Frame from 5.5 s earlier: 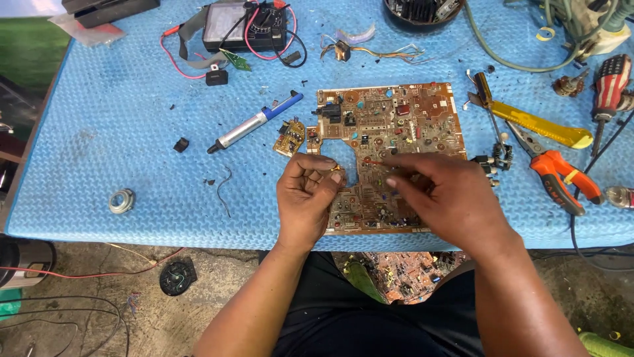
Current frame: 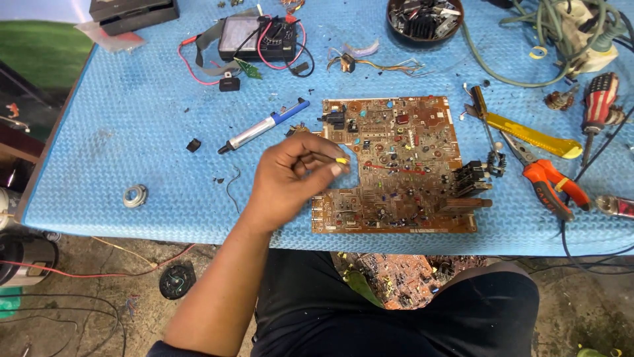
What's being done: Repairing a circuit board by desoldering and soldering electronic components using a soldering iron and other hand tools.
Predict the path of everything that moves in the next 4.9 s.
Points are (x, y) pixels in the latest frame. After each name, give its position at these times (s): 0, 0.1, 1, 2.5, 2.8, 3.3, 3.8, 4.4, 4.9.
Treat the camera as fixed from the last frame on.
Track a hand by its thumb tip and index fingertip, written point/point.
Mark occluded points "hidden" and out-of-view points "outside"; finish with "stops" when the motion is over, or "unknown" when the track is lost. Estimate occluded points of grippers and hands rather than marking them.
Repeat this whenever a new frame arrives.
small yellow coil bobbin: (342, 161) (356, 168) (356, 179) (359, 183) (359, 183) (341, 181) (353, 182) (361, 183) (349, 183)
left hand: (339, 172)/(337, 157) (354, 178)/(353, 165) (355, 187)/(350, 178) (357, 192)/(352, 183) (357, 193)/(352, 184) (341, 189)/(335, 180) (354, 191)/(349, 183) (357, 192)/(354, 179) (348, 189)/(345, 183)

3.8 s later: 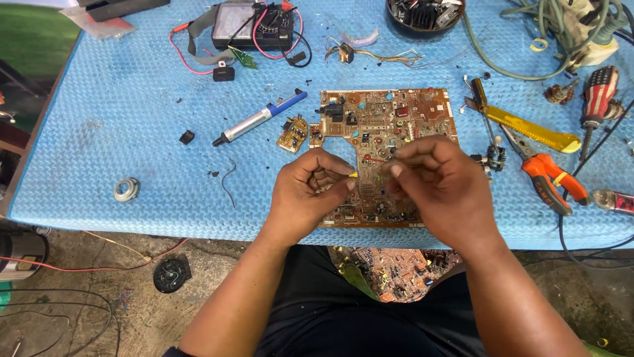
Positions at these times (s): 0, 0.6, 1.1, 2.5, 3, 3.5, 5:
right hand: (398, 168)/(399, 157) (380, 181)/(371, 176) (439, 142)/(433, 145) (408, 163)/(403, 158) (391, 177)/(394, 134) (373, 188)/(365, 165) (405, 163)/(406, 154)

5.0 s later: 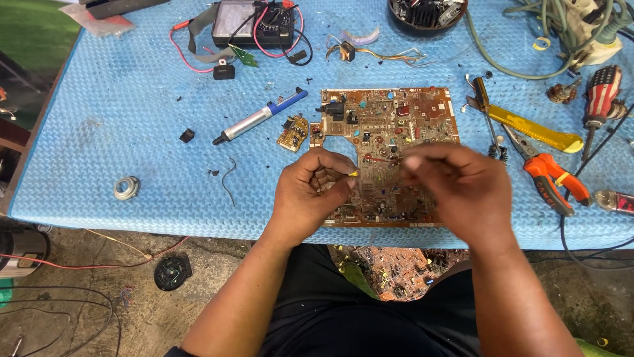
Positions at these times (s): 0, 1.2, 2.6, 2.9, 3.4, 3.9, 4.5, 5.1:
small yellow coil bobbin: (353, 174) (361, 182) (366, 184) (356, 182) (366, 186) (368, 189) (354, 181) (366, 186)
left hand: (352, 182)/(348, 174) (360, 189)/(358, 176) (365, 192)/(361, 180) (355, 190)/(352, 180) (366, 193)/(363, 180) (367, 197)/(367, 186) (351, 189)/(351, 178) (363, 192)/(362, 181)
right hand: (408, 161)/(408, 153) (377, 180)/(368, 169) (379, 179)/(376, 171) (432, 145)/(425, 144) (385, 187)/(379, 174) (382, 191)/(376, 176) (434, 152)/(429, 149) (386, 186)/(380, 179)

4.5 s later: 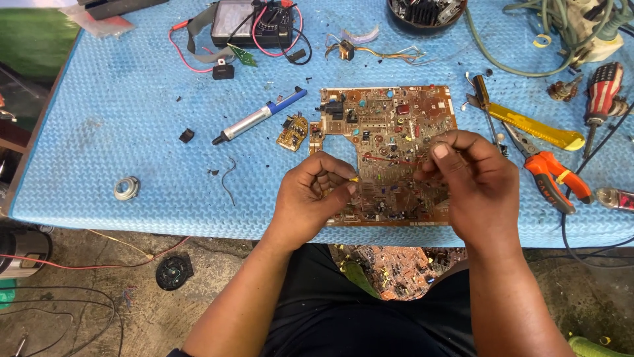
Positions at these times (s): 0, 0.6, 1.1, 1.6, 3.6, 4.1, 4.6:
small yellow coil bobbin: (354, 179) (365, 184) (362, 181) (366, 182) (321, 168) (312, 164) (302, 162)
left hand: (350, 188)/(350, 177) (362, 191)/(362, 179) (358, 189)/(357, 179) (365, 188)/(362, 178) (319, 174)/(321, 165) (311, 168)/(311, 161) (297, 168)/(300, 160)
right hand: (433, 150)/(428, 147) (385, 184)/(379, 178) (420, 158)/(412, 156) (392, 180)/(389, 170) unknown

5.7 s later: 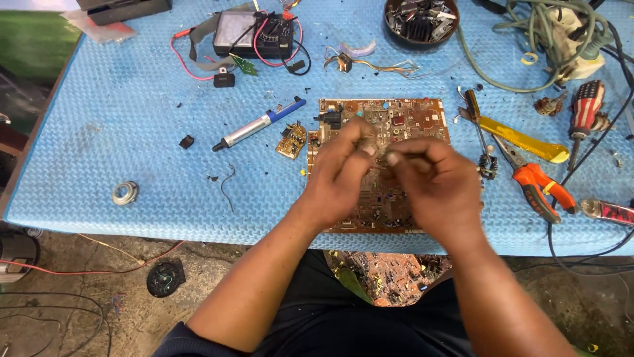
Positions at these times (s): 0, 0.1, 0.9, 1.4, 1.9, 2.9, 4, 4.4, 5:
thin copper wire: (381, 159) (374, 159) (294, 121) (375, 162) (385, 166) (406, 174) (382, 157) (376, 148) (331, 140)
left hand: (369, 142)/(376, 147) (370, 137)/(371, 137) (274, 100)/(297, 107) (370, 179)/(385, 159) (392, 196)/(403, 134) (391, 180)/(388, 183) (366, 147)/(371, 117) (382, 151)/(389, 132) (328, 119)/(336, 113)
right hand: (388, 159)/(389, 151) (377, 162)/(374, 155) (347, 181)/(339, 169) (380, 160)/(382, 149) (388, 194)/(384, 176) (425, 189)/(423, 163) (405, 159)/(422, 149) (379, 171)/(377, 155) (371, 183)/(373, 160)

